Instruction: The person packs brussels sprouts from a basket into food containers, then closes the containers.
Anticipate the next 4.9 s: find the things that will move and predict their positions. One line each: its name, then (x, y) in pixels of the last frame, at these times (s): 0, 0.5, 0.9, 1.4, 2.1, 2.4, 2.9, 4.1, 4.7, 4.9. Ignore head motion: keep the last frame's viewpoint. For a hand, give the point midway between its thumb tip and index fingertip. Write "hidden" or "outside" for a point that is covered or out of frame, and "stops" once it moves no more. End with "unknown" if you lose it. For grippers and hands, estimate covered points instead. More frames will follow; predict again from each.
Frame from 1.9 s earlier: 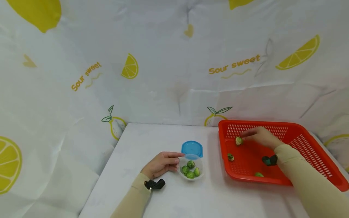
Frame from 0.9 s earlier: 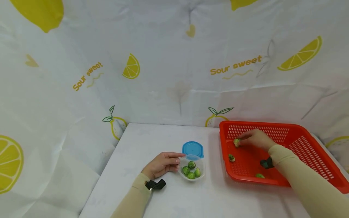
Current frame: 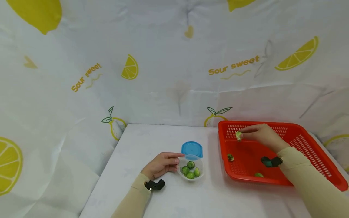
pale green brussels sprout: (239, 136) (236, 138) (222, 145) (198, 156) (186, 164) stops
right hand: (244, 134) (241, 135) (227, 144) (203, 154) (190, 163) (190, 164) (196, 160) (235, 152) (234, 157) (234, 157)

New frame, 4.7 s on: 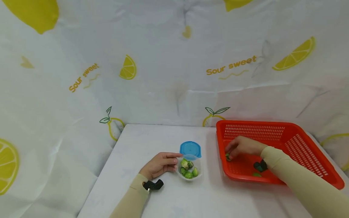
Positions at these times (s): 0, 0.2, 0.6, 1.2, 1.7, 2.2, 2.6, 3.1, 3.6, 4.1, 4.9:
small dark green brussels sprout: (228, 156) (228, 156) (227, 156) (228, 157) (229, 156) (229, 156) (229, 156) (229, 151) (236, 143) (217, 145) (189, 163)
right hand: (232, 157) (232, 157) (232, 157) (232, 157) (233, 154) (233, 154) (233, 156) (234, 151) (241, 143) (223, 144) (194, 162)

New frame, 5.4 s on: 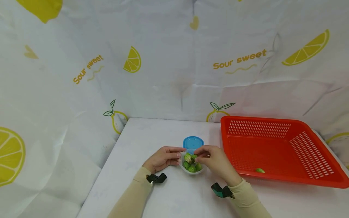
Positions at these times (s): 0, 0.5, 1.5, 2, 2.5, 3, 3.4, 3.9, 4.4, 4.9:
blue plastic container lid: (193, 144) (193, 144) (193, 144) (193, 144) (192, 143) (192, 140) (192, 136) (191, 149) (193, 159) (193, 159)
left hand: (187, 154) (187, 154) (183, 136) (182, 135) (186, 140) (187, 137) (185, 131) (184, 149) (185, 162) (186, 163)
right hand: (199, 158) (200, 158) (211, 140) (212, 140) (210, 142) (209, 141) (211, 135) (208, 154) (210, 165) (211, 168)

